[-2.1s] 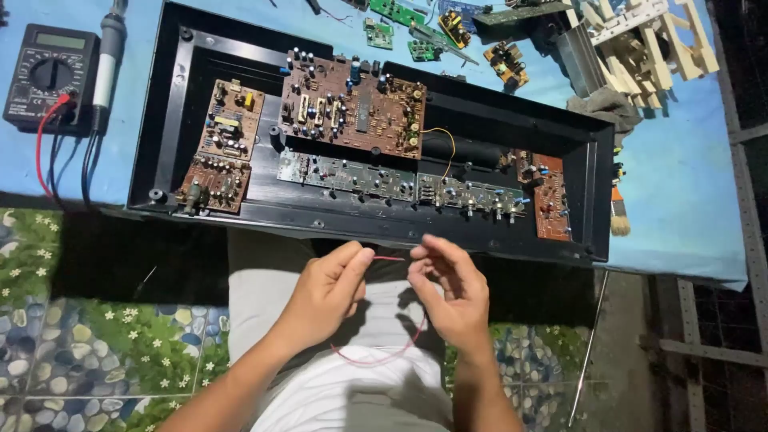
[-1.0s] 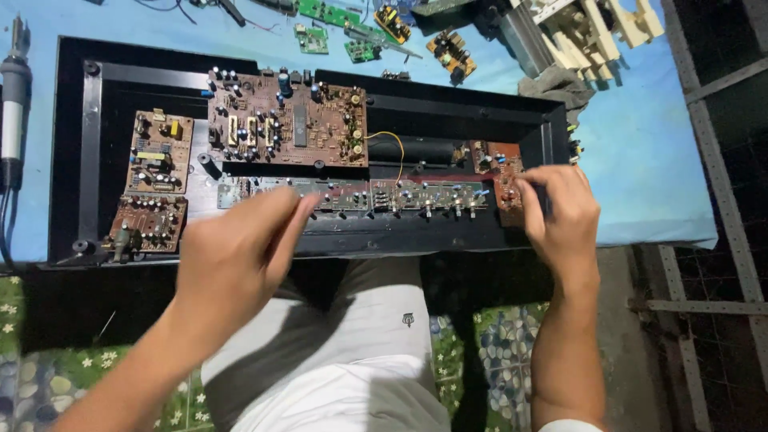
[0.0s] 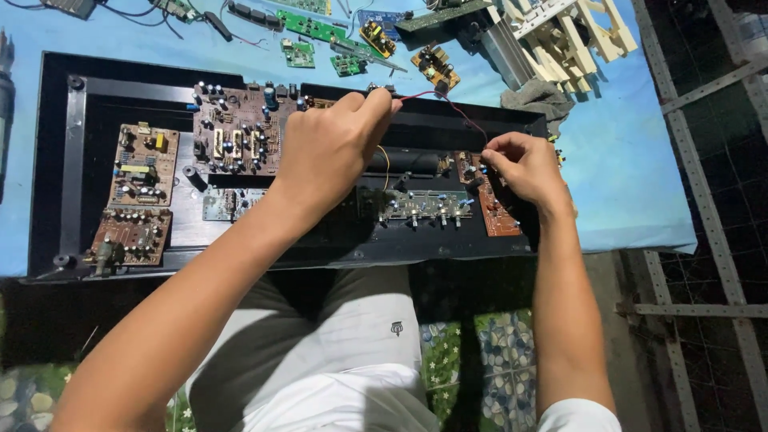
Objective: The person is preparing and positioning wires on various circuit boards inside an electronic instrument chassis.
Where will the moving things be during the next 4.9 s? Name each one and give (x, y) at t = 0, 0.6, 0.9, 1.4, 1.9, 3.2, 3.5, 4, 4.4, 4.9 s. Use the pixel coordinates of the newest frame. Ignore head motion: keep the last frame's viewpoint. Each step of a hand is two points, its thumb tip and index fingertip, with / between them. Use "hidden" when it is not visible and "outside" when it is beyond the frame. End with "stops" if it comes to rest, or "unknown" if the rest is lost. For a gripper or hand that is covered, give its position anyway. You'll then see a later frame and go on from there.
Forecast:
red wire: (442, 95) (437, 107) (434, 111) (433, 117) (432, 121) (416, 107) (419, 118) (375, 132) (401, 106) (431, 134)
left hand: (383, 107)/(377, 114) (384, 123)/(377, 131) (384, 122)/(372, 135) (383, 123)/(368, 143) (382, 131)/(361, 147) (371, 145)/(361, 152) (371, 155)/(363, 161) (330, 162)/(326, 166) (321, 179)/(337, 160) (288, 164)/(284, 123)
right hand: (489, 157)/(489, 151) (485, 160)/(485, 154) (483, 159)/(485, 152) (482, 163)/(483, 155) (484, 162)/(486, 154) (440, 149)/(442, 123) (386, 154)/(381, 148) (387, 134)/(385, 129) (355, 149)/(351, 148) (344, 130)/(341, 130)

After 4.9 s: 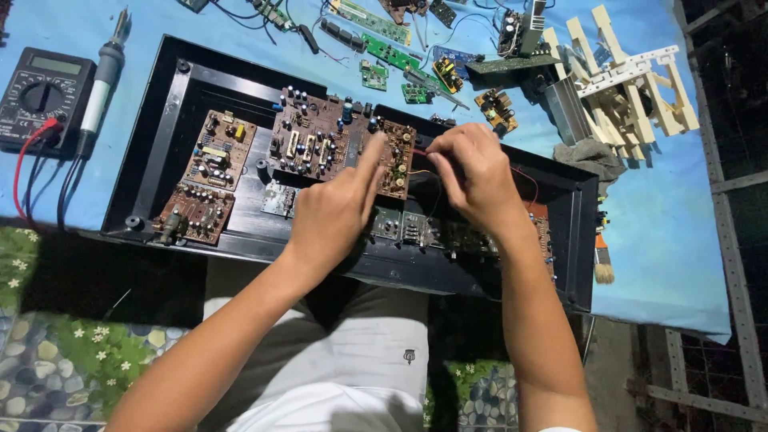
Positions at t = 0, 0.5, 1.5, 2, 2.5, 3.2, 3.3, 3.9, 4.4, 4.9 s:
red wire: (516, 170) (515, 168) (515, 168) (511, 168) (510, 166) (508, 161) (506, 159) (504, 150) (509, 162) (501, 146)
left hand: (376, 170)/(381, 132) (340, 178)/(345, 153) (342, 176)/(339, 157) (341, 175)/(336, 156) (341, 174)/(338, 155) (341, 175)/(340, 152) (337, 180)/(344, 148) (322, 186)/(348, 152) (335, 186)/(350, 160) (329, 186)/(349, 157)
right hand: (433, 150)/(430, 149) (432, 144)/(434, 146) (438, 139)/(438, 140) (428, 142)/(429, 143) (427, 142)/(430, 142) (426, 140)/(426, 138) (426, 139)/(426, 138) (427, 149)/(425, 140) (430, 161)/(426, 157) (425, 172)/(423, 168)

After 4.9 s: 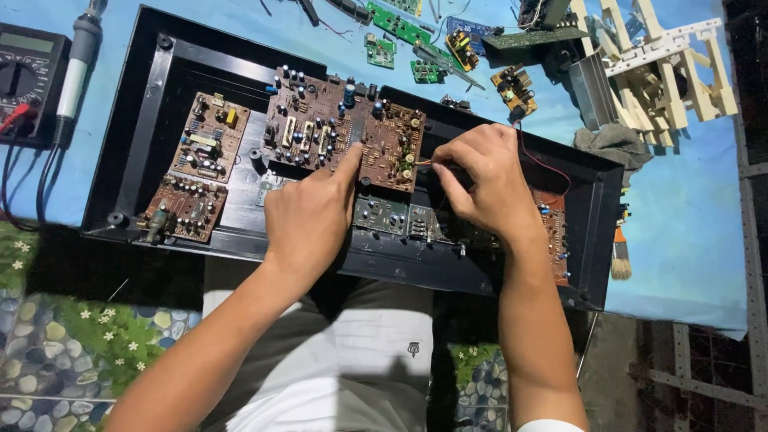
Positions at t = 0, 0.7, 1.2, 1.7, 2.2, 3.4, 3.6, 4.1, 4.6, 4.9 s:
red wire: (522, 137) (532, 159) (527, 153) (526, 145) (529, 124) (532, 119) (527, 118) (521, 118) (504, 143) (504, 143)
left hand: (331, 176)/(353, 144) (315, 179)/(351, 140) (317, 180)/(351, 143) (327, 171)/(350, 143) (333, 143)/(352, 120) (334, 145)/(356, 116) (339, 152)/(364, 114) (358, 167)/(358, 127) (279, 241)/(284, 232) (246, 226)/(251, 220)
right hand: (436, 163)/(434, 159) (443, 135)/(442, 132) (440, 132)/(437, 129) (439, 133)/(437, 130) (435, 130)/(433, 127) (429, 124)/(430, 123) (434, 124)/(431, 119) (538, 134)/(558, 108) (624, 251)/(639, 234) (615, 287)/(632, 270)

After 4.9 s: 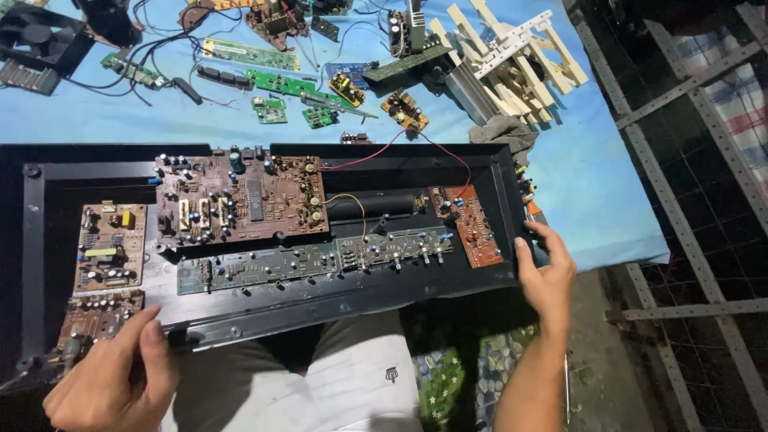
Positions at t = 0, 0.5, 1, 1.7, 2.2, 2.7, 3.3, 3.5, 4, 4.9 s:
thin grey-brown wire: hidden hidden hidden hidden hidden hidden hidden (177, 112) (209, 226) (190, 370)
left hand: (146, 321)/(150, 313) (120, 338)/(144, 327) (246, 418)/(245, 409) (216, 386)/(209, 408) outside (242, 375)/(235, 376) (227, 375)/(227, 378) (228, 377)/(226, 378) (166, 410)/(168, 419) (181, 397)/(171, 425)
right hand: (521, 245)/(529, 225) (530, 261)/(534, 238) (530, 261)/(543, 244) (67, 380)/(38, 342) (91, 363)/(22, 359) (180, 133)/(159, 109) (199, 132)/(192, 126) (186, 116)/(185, 108) (181, 230)/(170, 221) (208, 369)/(198, 357)

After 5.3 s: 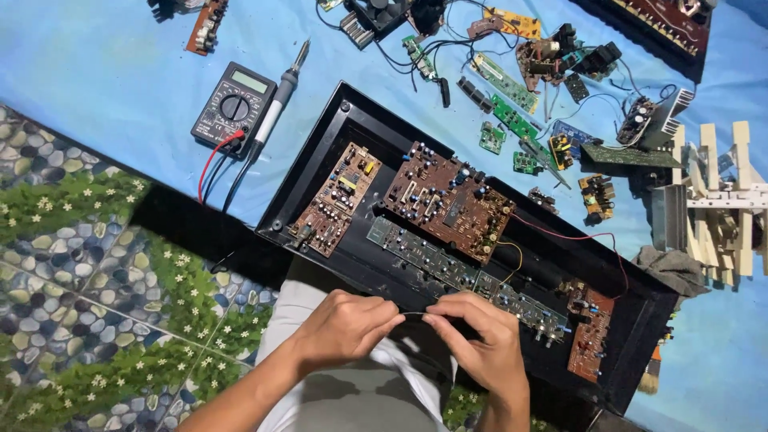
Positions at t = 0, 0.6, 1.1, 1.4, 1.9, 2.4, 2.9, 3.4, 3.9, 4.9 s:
thin grey-brown wire: (413, 313) (419, 328) (402, 297) (428, 300) (425, 295) (431, 306) (444, 313) (390, 283) (415, 285) (373, 265)
left hand: (396, 318)/(373, 330) (398, 336)/(382, 344) (364, 298)/(358, 309) (403, 307)/(388, 320) (402, 295)/(390, 322) (408, 319)/(399, 326) (419, 329)/(407, 335) (371, 283)/(364, 303) (392, 291)/(388, 308) (359, 268)/(353, 304)
right hand: (431, 323)/(433, 312) (439, 331)/(440, 325) (537, 290)/(540, 284) (442, 310)/(447, 284) (446, 298)/(445, 296) (448, 308)/(454, 300) (460, 310)/(471, 303) (496, 301)/(503, 289) (438, 301)/(446, 290) (549, 281)/(539, 286)

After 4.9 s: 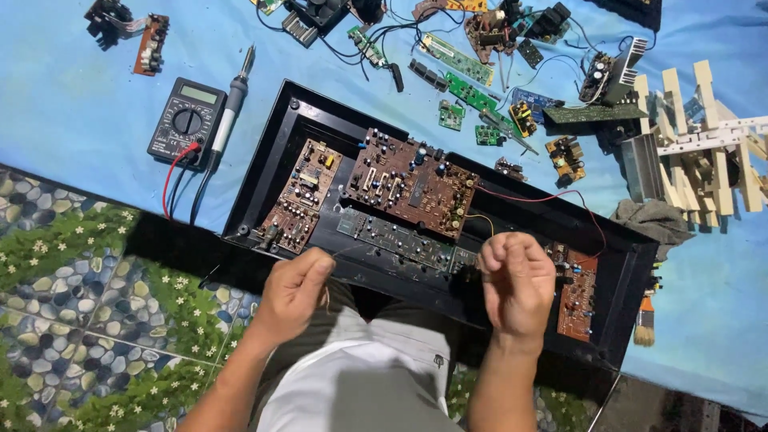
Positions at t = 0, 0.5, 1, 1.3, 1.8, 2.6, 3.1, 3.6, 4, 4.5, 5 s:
thin grey-brown wire: (338, 254) (359, 284) (358, 271) (356, 263) (315, 257) (371, 259) (382, 253) (408, 262) (398, 294) (405, 273) (416, 281)
left hand: (324, 259)/(324, 294) (353, 262)/(353, 295) (345, 239)/(360, 261) (338, 237)/(356, 263) (277, 223)/(297, 245) (362, 256)/(366, 290) (368, 263)/(371, 293) (394, 285)/(392, 293) (384, 309)/(387, 319) (391, 292)/(390, 306) (400, 301)/(402, 311)
right hand: (514, 245)/(506, 252) (420, 256)/(419, 256) (361, 289)/(362, 283) (371, 276)/(368, 273) (417, 267)/(413, 261) (400, 244)/(401, 228) (408, 240)/(404, 239) (423, 245)/(428, 234) (503, 234)/(505, 225) (422, 266)/(423, 254) (431, 264)/(438, 261)

